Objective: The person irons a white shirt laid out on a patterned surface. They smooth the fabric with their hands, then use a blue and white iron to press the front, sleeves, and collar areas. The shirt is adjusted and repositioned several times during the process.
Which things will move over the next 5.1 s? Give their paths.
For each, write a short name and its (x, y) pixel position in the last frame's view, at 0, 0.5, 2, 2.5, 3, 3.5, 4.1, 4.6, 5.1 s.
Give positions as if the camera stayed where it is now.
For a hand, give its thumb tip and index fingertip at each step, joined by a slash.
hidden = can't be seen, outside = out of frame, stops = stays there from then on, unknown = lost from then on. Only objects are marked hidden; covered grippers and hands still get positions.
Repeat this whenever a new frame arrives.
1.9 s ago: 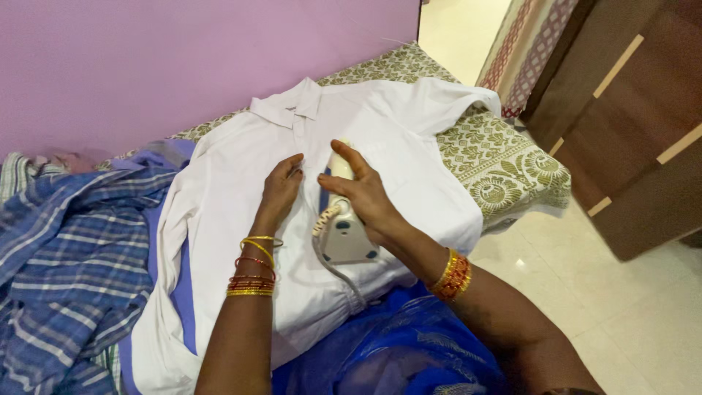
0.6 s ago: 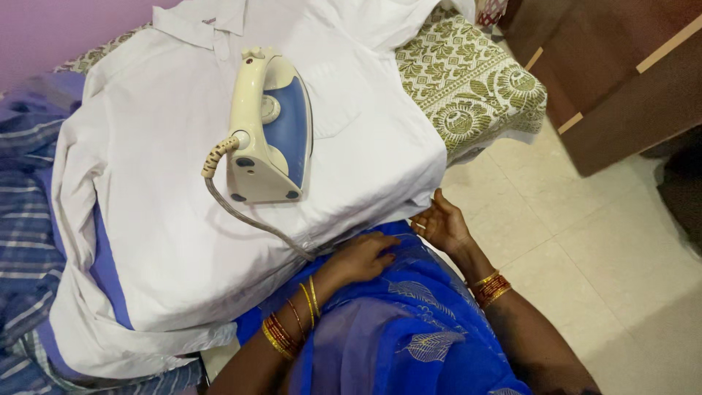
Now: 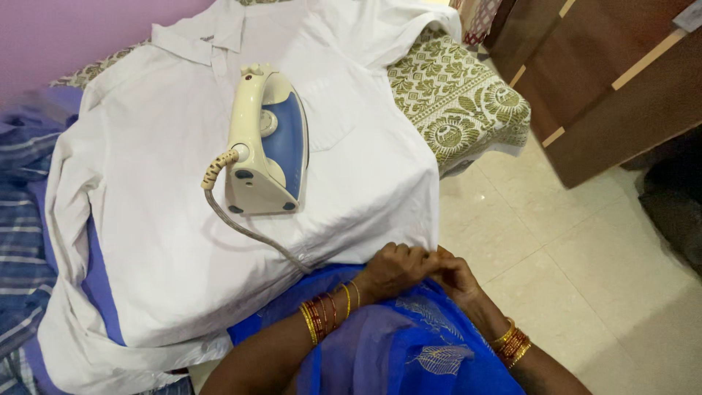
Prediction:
white long-sleeved shirt: (252, 170) (248, 168) (249, 169) (251, 171) (260, 176) (268, 170) (259, 169) (263, 166) (258, 160)
left hand: (431, 265)/(428, 256) (417, 269)/(411, 264) (408, 281)/(406, 274) (424, 281)/(423, 273) (423, 287)/(422, 279) (407, 289)/(409, 281) (382, 207)/(382, 192) (381, 214)/(370, 204) (358, 212)/(365, 210)
right hand: (437, 260)/(422, 240) (454, 254)/(439, 241) (455, 269)/(444, 260) (430, 259)/(420, 260) (412, 240)/(405, 237) (427, 272)/(426, 263) (441, 204)/(448, 181) (499, 179)/(500, 181) (426, 155)/(436, 152)

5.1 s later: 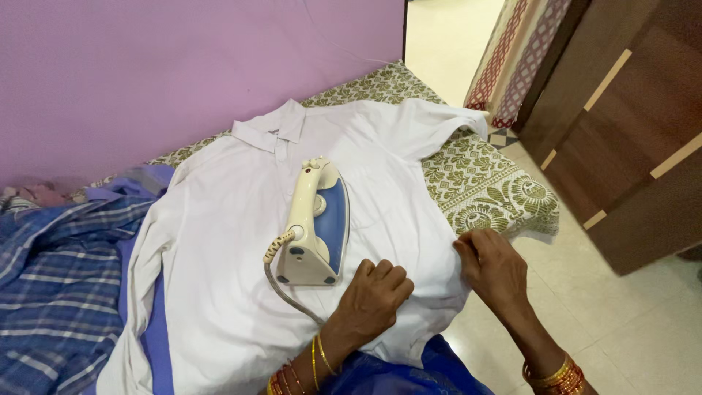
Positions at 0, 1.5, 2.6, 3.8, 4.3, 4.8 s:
white long-sleeved shirt: (305, 241) (283, 257) (288, 257) (279, 246) (285, 241) (299, 238)
left hand: (392, 295)/(399, 294) (416, 316)/(428, 273) (414, 167)/(416, 147) (413, 156)/(416, 136) (449, 194)/(443, 148) (366, 350)/(372, 321)
right hand: (456, 245)/(465, 242) (422, 124)/(418, 125) (467, 316)/(463, 320) (496, 335)/(493, 332) (496, 248)/(500, 240) (319, 197)/(332, 168)

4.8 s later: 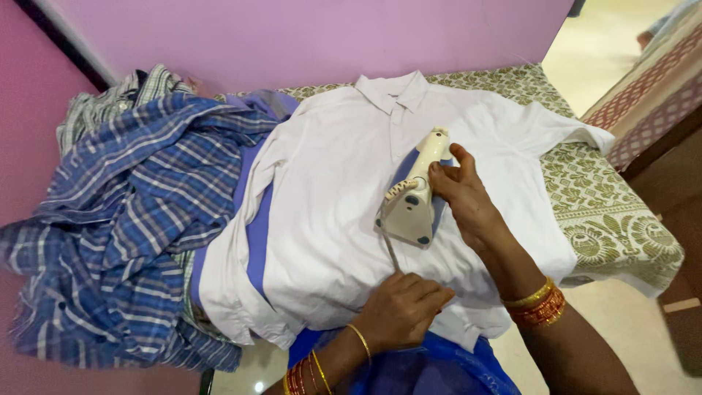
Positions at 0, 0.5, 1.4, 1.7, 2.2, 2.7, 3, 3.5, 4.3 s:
blue and white iron: (417, 189) (430, 223) (488, 186) (481, 163) (489, 179) (477, 142) (471, 130) (477, 127) (505, 125)
left hand: (434, 312)/(450, 288) (364, 244)/(372, 233) (431, 254)/(427, 248) (432, 255)/(428, 250) (428, 254)/(426, 249) (426, 251)/(424, 245) (427, 252)/(425, 246) (429, 255)/(425, 249) (433, 255)/(429, 249)
right hand: (431, 164)/(445, 144) (429, 193)/(441, 162) (489, 168)/(502, 137) (484, 139)/(492, 116) (495, 190)/(505, 150) (483, 142)/(491, 110) (483, 102)/(484, 95) (487, 99)/(486, 86) (524, 97)/(527, 87)

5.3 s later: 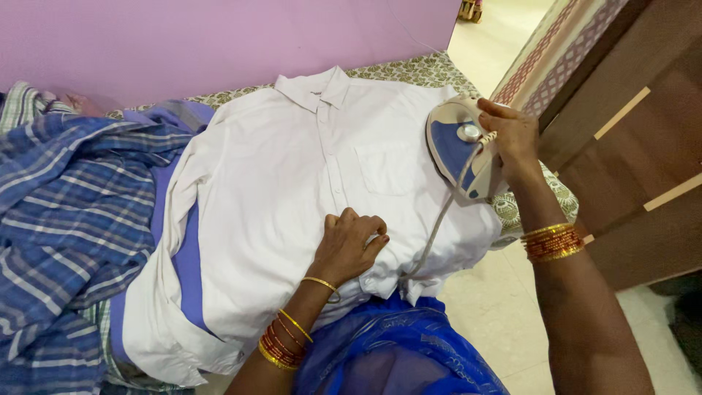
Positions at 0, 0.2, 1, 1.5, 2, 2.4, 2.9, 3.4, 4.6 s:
blue and white iron: (465, 148) (470, 160) (505, 220) (514, 241) (499, 202) (518, 254) (511, 207) (516, 266) (488, 252)
left hand: (388, 241)/(382, 237) (387, 241)/(382, 236) (386, 240)/(380, 236) (386, 238)/(381, 235) (386, 242)/(382, 238) (379, 246)/(384, 238) (366, 253)/(371, 252) (386, 269)/(380, 262) (380, 272)/(372, 269)
right hand: (483, 118)/(482, 102) (491, 136)/(488, 120) (545, 229)/(545, 205) (560, 259)/(565, 238) (540, 198)/(536, 178) (564, 268)/(565, 246) (553, 208)/(550, 186) (574, 289)/(569, 267) (534, 268)/(535, 246)

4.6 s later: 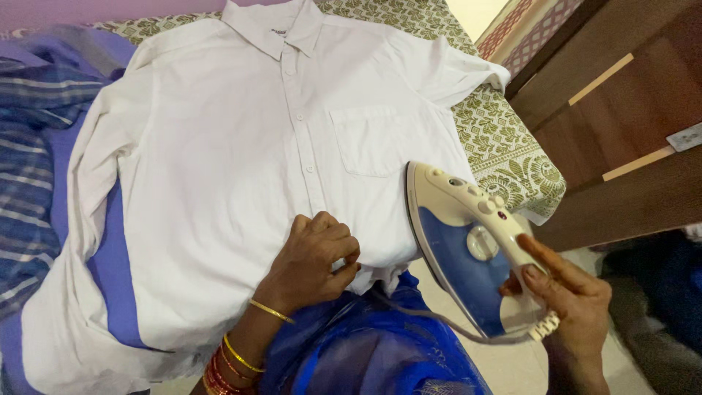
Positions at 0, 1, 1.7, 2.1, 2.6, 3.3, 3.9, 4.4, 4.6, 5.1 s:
blue and white iron: (475, 247) (439, 285) (449, 258) (503, 245) (499, 210) (473, 136) (467, 88) (465, 84) (474, 117) (449, 123)
right hand: (526, 272)/(526, 244) (493, 318)/(487, 288) (497, 303)/(498, 277) (546, 280)/(554, 255) (546, 223)/(549, 198) (510, 115)/(510, 99) (501, 60)/(497, 44) (494, 43)/(492, 25) (512, 84)/(509, 67) (485, 104)/(482, 82)

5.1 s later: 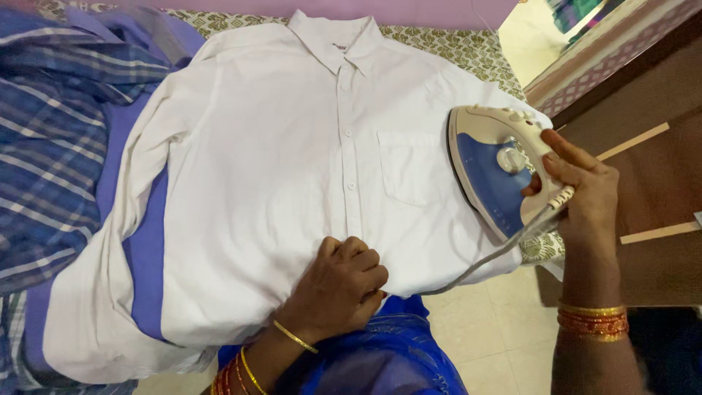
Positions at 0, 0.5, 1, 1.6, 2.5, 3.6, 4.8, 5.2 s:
blue and white iron: (505, 170) (477, 96) (477, 116) (484, 214) (441, 160) (450, 203) (467, 209) (466, 209)
left hand: (384, 300)/(375, 290) (384, 297)/(378, 288) (381, 306)/(376, 296) (370, 299)/(368, 292) (374, 297)/(370, 297) (373, 298)/(368, 296) (369, 232)/(345, 178) (392, 231)/(360, 180)
right hand: (548, 159)/(546, 136) (516, 68)/(513, 52) (507, 84)/(508, 64) (531, 210)/(527, 180) (485, 146)/(478, 119) (498, 190)/(486, 166) (523, 203)/(511, 174) (521, 204)/(511, 177)

